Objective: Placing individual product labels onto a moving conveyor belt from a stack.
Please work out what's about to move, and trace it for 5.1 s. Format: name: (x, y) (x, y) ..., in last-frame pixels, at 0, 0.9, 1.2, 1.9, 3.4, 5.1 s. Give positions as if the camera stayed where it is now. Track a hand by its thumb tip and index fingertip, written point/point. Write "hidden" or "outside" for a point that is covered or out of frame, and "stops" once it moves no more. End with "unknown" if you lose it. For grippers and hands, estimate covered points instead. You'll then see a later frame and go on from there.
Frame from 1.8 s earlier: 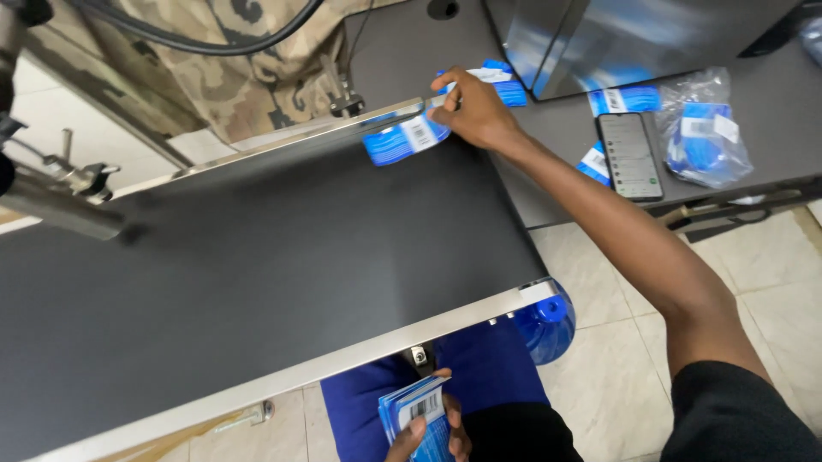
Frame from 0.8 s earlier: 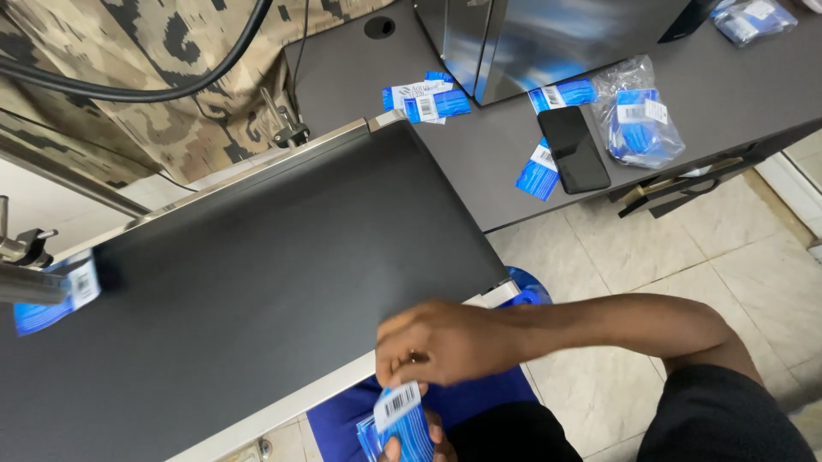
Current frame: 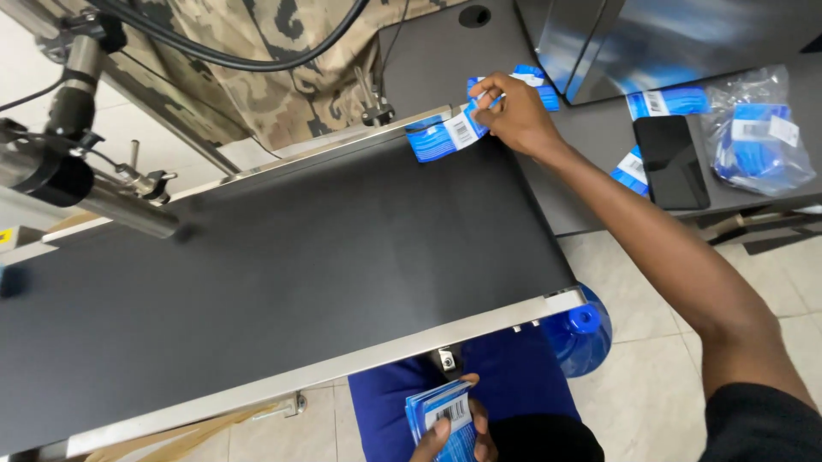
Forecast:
stack of blue labels: (443, 421) (455, 419) (464, 428) (437, 429) (443, 421) (463, 409)
blue barcode label: (448, 133) (228, 205) (228, 205) (228, 205) hidden hidden
blue barcode label: hidden hidden hidden (455, 411) (452, 130) outside
left hand: (447, 418)/(472, 376) (460, 413)/(487, 376) (460, 422)/(491, 395) (431, 422)/(462, 383) (437, 407)/(473, 371) (451, 400)/(488, 394)
right hand: (478, 115)/(473, 97) (623, 250)/(618, 230) (461, 410)/(448, 391) (462, 432)/(423, 375) (465, 110)/(467, 100) unknown

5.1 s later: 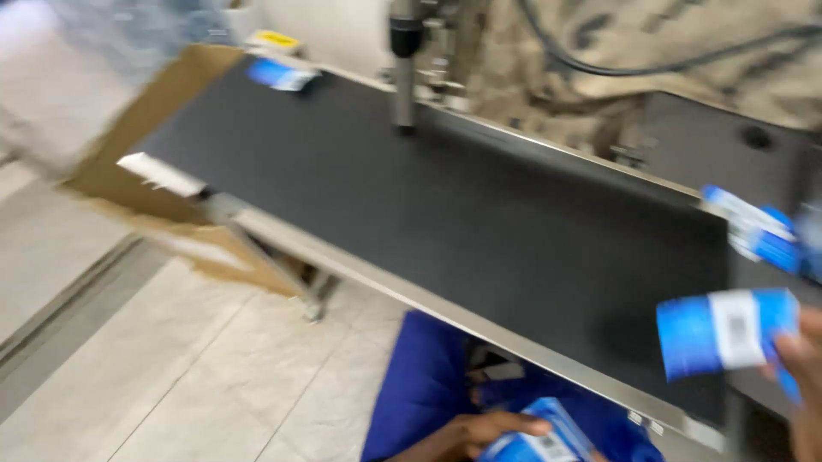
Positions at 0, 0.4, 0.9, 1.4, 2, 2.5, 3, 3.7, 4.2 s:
stack of blue labels: (539, 439) (517, 415) (525, 419) (526, 436) (521, 442) (506, 446) (523, 424) (523, 425) (508, 429)
blue barcode label: hidden (703, 228) (671, 209) (671, 209) (671, 209) hidden hidden hidden hidden
blue barcode label: hidden hidden hidden hidden hidden (616, 412) (703, 218) (653, 194) (653, 194)
left hand: (546, 424)/(563, 447) (532, 384)/(571, 419) (541, 390)/(578, 425) (539, 404)/(552, 454) (535, 411)/outside (520, 420)/(572, 461) (529, 405)/(571, 436) (533, 398)/(571, 427) (519, 396)/(536, 432)

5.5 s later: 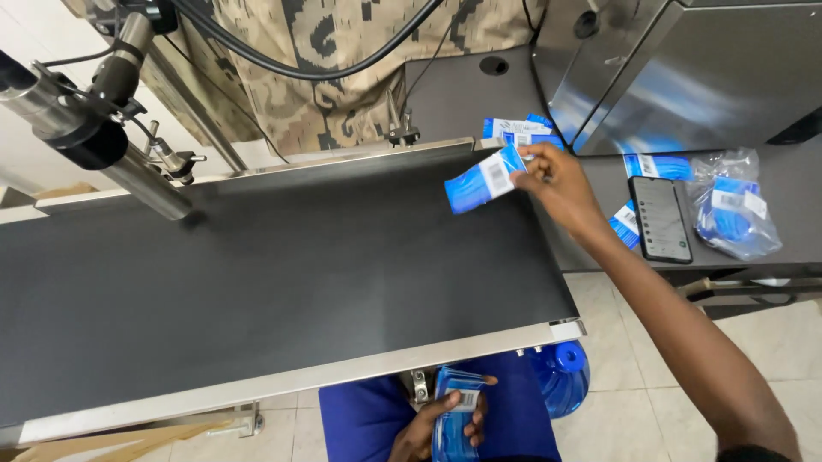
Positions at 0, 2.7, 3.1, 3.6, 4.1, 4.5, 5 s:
stack of blue labels: (457, 413) (463, 437) (463, 424) (470, 412) (468, 412) (467, 414) (470, 429)
blue barcode label: (485, 178) outside hidden hidden hidden hidden hidden
blue barcode label: hidden (516, 279) (473, 169) (473, 162) (357, 181) stops
left hand: (460, 394)/(494, 381) (475, 414)/(510, 413) (468, 407)/(507, 408) (473, 399)/(511, 404) (464, 392)/(506, 402) (463, 390)/(492, 423) (462, 410)/(494, 442)
right hand: (511, 177)/(514, 159) (552, 248)/(552, 241) (506, 155)/(498, 137) (504, 146)/(493, 142) (523, 445)/(501, 426) (484, 396)/(482, 385) (520, 415)/(504, 400)

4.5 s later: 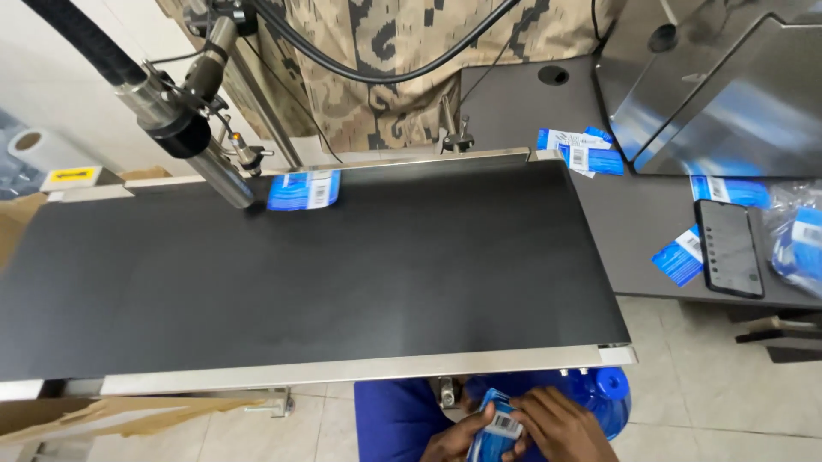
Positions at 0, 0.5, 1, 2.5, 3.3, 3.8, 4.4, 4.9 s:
stack of blue labels: (496, 429) (497, 444) (490, 437) (496, 423) (490, 448) (488, 442) (485, 434) (492, 442)
blue barcode label: hidden hidden (529, 217) (296, 194) hidden hidden hidden hidden
blue barcode label: hidden hidden hidden hidden (524, 429) (528, 197) (477, 180) (477, 180)
left hand: (494, 403)/(521, 442) (491, 424)/(521, 461) (490, 422)/(539, 426) (492, 397)/(522, 424) (495, 430)/(532, 444) (493, 422)/(535, 425) (488, 408)/(531, 416) (491, 410)/(521, 441)
right hand: (515, 413)/(514, 402) (552, 438)/(536, 421) (559, 207)/(562, 197) (519, 423)/(532, 407) (566, 449)/(552, 435) (559, 191)/(561, 169) (559, 181)/(559, 170) (519, 440)/(532, 423)

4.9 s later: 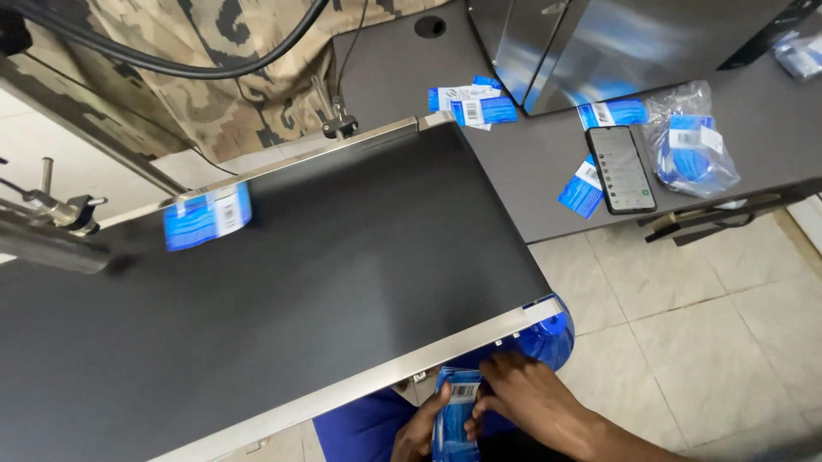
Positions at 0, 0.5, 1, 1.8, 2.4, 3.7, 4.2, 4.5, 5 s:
stack of blue labels: (456, 413) (454, 421) (459, 433) (456, 424) (450, 430) (432, 459) outside outside (414, 460)
blue barcode label: hidden hidden (506, 456) (419, 159) (340, 171) (340, 171) (340, 171) hidden hidden
blue barcode label: hidden hidden hidden hidden hidden (503, 283) (445, 172) (429, 147) (385, 156)
left hand: (447, 384)/(482, 401) (455, 393)/(480, 405) (461, 415)/(485, 434) (460, 404)/(501, 388) (444, 412)/(499, 396) (408, 428)/(468, 389) (385, 444)/(449, 408) (377, 442)/(442, 404) (378, 438)/(444, 399)
right hand: (479, 403)/(487, 383) (473, 387)/(474, 390) (515, 437)/(504, 432) (437, 133)/(435, 128) (459, 173)/(460, 172) (524, 236)/(525, 228) (470, 147)/(470, 127) (454, 127)/(448, 107) (446, 124)/(444, 124)

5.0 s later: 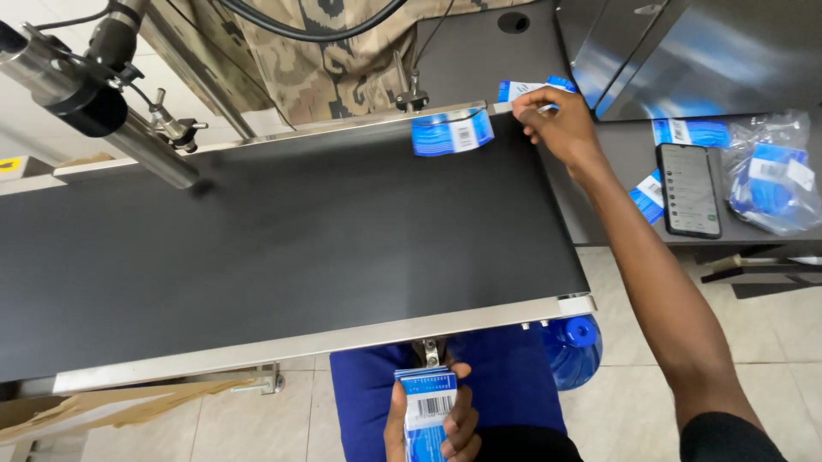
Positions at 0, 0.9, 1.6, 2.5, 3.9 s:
stack of blue labels: (428, 413) (457, 438) (447, 434) (443, 414) (455, 424)
blue barcode label: hidden hidden (491, 141) (376, 143) hidden
left hand: (397, 386)/(466, 366) (428, 396)/(483, 421) (428, 410)/(490, 381) (420, 391)/(479, 366) (440, 406)/(494, 373)
right hand: (517, 110)/(515, 110) (465, 368)/(458, 370) (525, 128)/(521, 107) (459, 346)/(450, 327) (501, 170)/(495, 159)

